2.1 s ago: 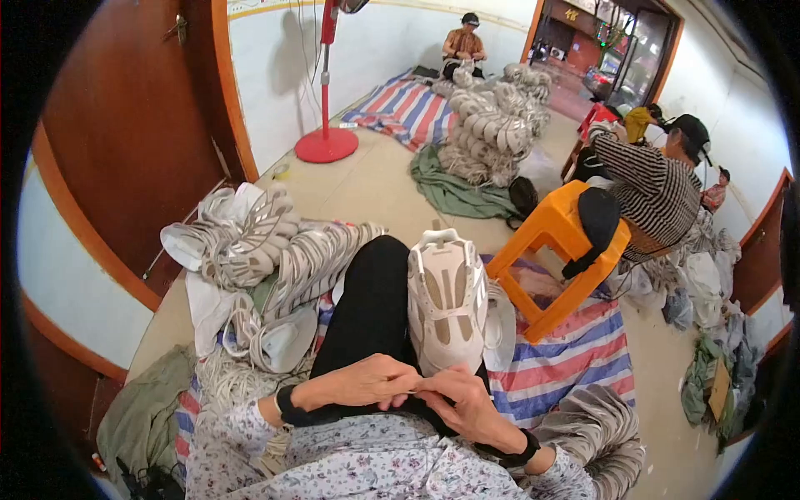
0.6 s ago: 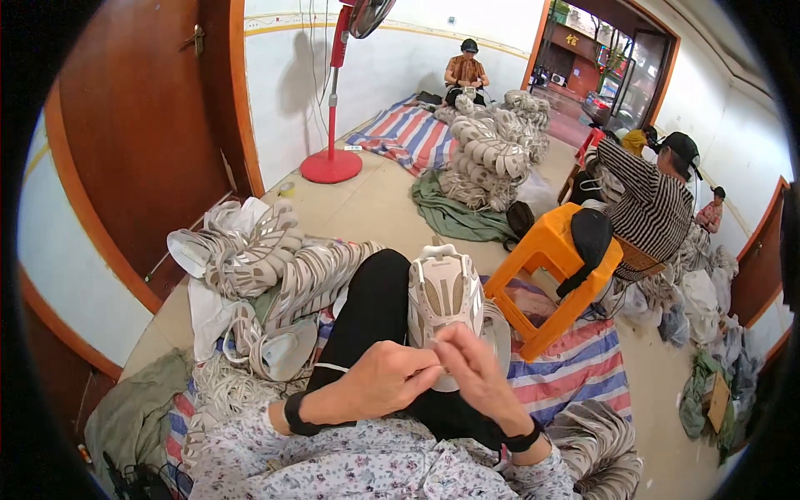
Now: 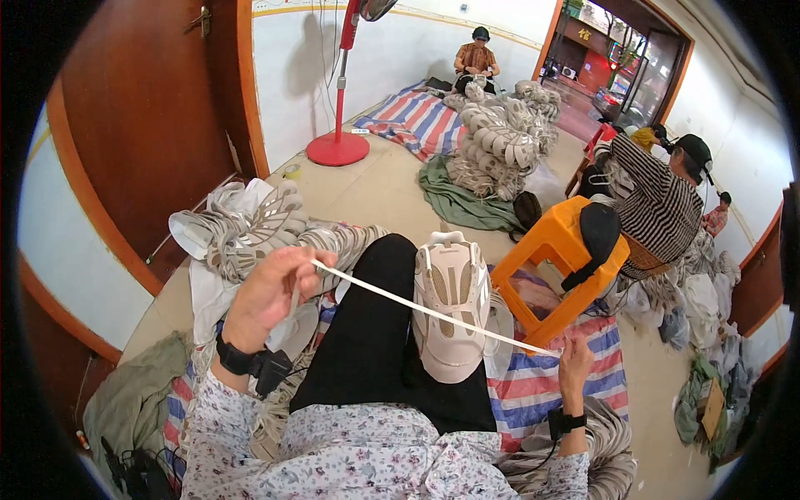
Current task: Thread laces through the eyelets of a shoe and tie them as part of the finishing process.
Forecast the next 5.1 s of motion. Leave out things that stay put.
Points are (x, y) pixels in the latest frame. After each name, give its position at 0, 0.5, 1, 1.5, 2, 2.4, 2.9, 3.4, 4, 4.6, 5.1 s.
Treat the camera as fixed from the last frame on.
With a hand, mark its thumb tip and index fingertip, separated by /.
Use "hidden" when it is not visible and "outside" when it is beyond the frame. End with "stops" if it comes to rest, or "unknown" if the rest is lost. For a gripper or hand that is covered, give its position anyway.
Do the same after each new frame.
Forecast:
flat white shoelace: (431, 312) (380, 298) (337, 335) (400, 369) (420, 382) (418, 386) (411, 380) (381, 346) (400, 371) (403, 373) (357, 350)
left hand: (311, 255)/(311, 275) (198, 230)/(196, 241) (146, 242)/(147, 240) (307, 246)/(315, 238) (418, 307)/(419, 315) (420, 317)/(419, 328) (430, 328)/(431, 335) (433, 309)/(434, 322) (420, 305)/(425, 317) (420, 305)/(425, 315) (445, 305)/(453, 317)
right hand: (567, 337)/(568, 338) (585, 377)/(587, 378) (601, 387)/(605, 387) (530, 324)/(526, 323) (478, 308)/(479, 305) (477, 308)/(476, 306) (488, 309)/(481, 302) (492, 299)/(477, 283) (473, 317)/(465, 307) (465, 316)/(456, 309) (450, 280)/(449, 277)

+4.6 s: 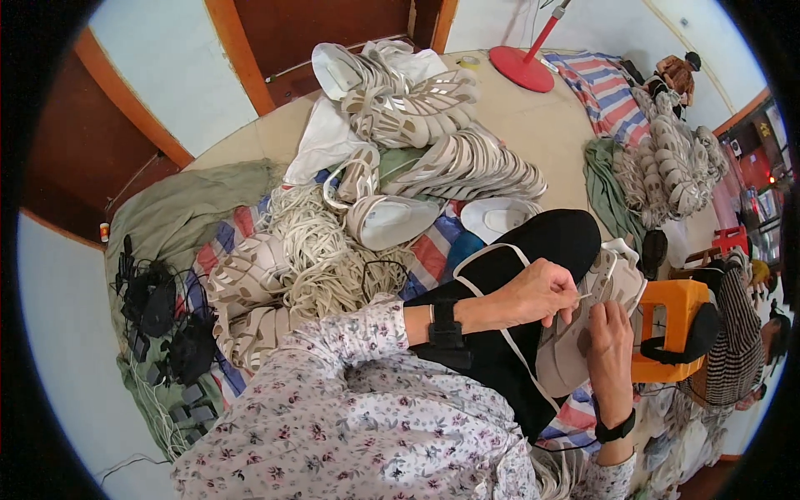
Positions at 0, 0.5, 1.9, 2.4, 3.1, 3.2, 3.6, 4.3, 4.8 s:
flat white shoelace: (512, 344) (490, 297) (561, 276) (548, 306) (564, 289) (571, 296) (593, 316) stops
left hand: (577, 297)/(572, 307) (605, 319)/(602, 334) (227, 52)/(232, 44) (208, 67)/(212, 67) (315, 211)/(337, 212) (413, 232)/(439, 232) (564, 301)/(576, 286) (569, 304)/(557, 304) (587, 294)/(580, 292)
right hand: (596, 330)/(597, 320) (625, 302)/(627, 299) (677, 404)/(681, 401) (663, 370)/(662, 363) (625, 369)/(625, 359) (619, 368)/(618, 361) (594, 359)/(596, 357) (614, 341)/(620, 333) (619, 319)/(622, 319)

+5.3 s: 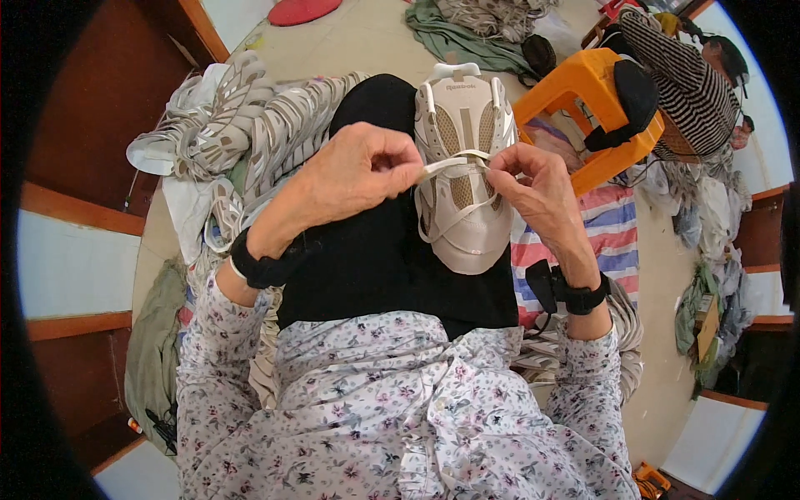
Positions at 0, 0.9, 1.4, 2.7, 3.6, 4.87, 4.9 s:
flat white shoelace: (458, 164) (480, 180) (466, 244) (410, 193) (468, 229) (427, 174) (424, 172)
left hand: (416, 171)/(411, 179) (414, 190)/(412, 205) (429, 459)/(437, 447) (282, 310)/(289, 301) (36, 218)/(36, 200) (566, 177)/(563, 188) (562, 183)/(558, 194)
right hand: (488, 176)/(493, 178) (673, 237)/(668, 217) (543, 197)/(539, 194) (507, 173)/(497, 173) (760, 243)/(763, 222) (581, 207)/(574, 205) (564, 200)/(557, 198)

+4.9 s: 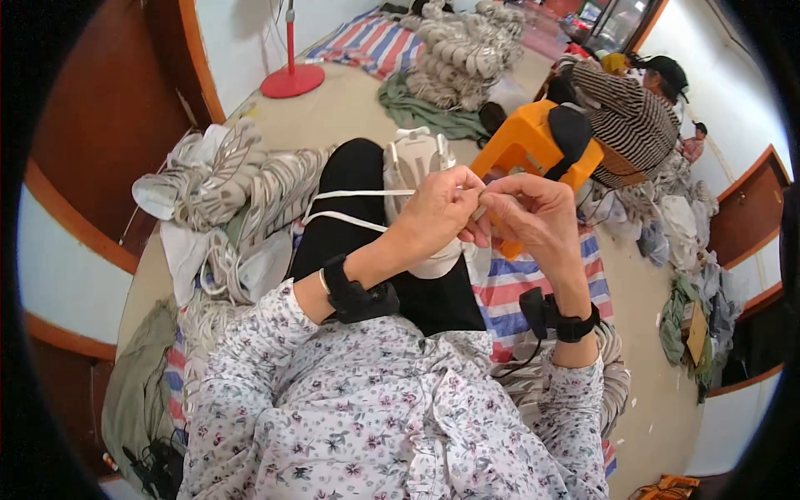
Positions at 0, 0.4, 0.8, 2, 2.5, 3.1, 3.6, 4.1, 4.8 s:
flat white shoelace: (392, 192) (383, 191) (387, 190) (389, 188) (428, 149) (427, 148) (429, 135) (442, 188) (448, 201)
left hand: (486, 189)/(489, 201) (449, 204)/(452, 212) (457, 202)/(458, 210) unknown
right hand: (487, 196)/(483, 198) (510, 194)/(504, 195) (475, 201)/(471, 195) (535, 139)/(525, 139) (419, 206)/(426, 174) (430, 160)/(423, 133) (433, 178)/(427, 163) (650, 190)/(642, 164) (681, 383)/(683, 377)

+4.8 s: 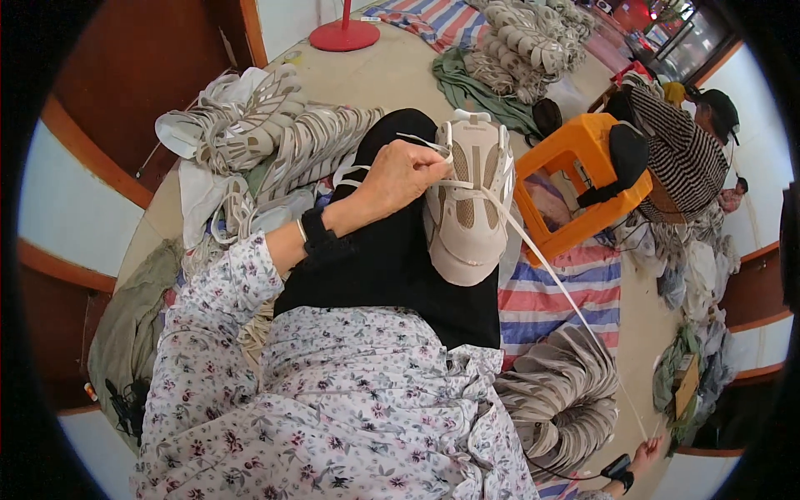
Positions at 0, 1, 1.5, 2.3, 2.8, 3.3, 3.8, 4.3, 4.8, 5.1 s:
flat white shoelace: (490, 195) (471, 192) (470, 201) (470, 203) (472, 202) (483, 206) (472, 203) stops
left hand: (440, 167)/(439, 176) (429, 189)/(431, 207) (441, 201)/(440, 217) (441, 195)/(443, 212) (442, 196)/(446, 213) unknown
right hand: (661, 436)/(664, 430) (514, 202)/(513, 207) (522, 201)/(522, 195) (523, 204)/(525, 213) (519, 201)/(524, 211) (522, 203)/(528, 215) (522, 198)/(524, 209) (525, 191)/(528, 204) (528, 195)/(535, 208) (526, 197)/(532, 209)

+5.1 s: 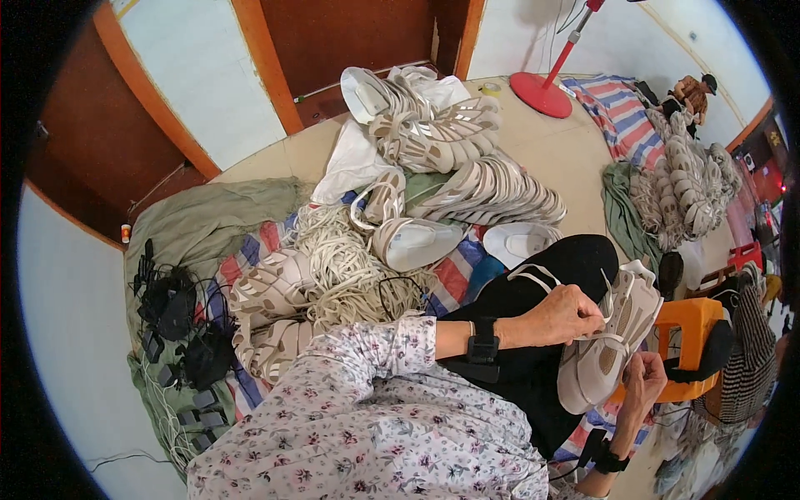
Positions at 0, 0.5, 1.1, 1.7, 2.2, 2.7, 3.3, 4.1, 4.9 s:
flat white shoelace: (605, 335) (607, 336) (608, 337) (604, 343) (605, 357) (604, 358) (604, 346) (607, 342) (602, 356)
left hand: (598, 322)/(598, 327) (598, 318)/(596, 329) (597, 321)/(593, 331) (594, 324)/(593, 337) (597, 333)/(594, 343) (598, 334)/(597, 343) (590, 323)/(597, 326) (592, 325)/(584, 337) (592, 353)/(590, 356)

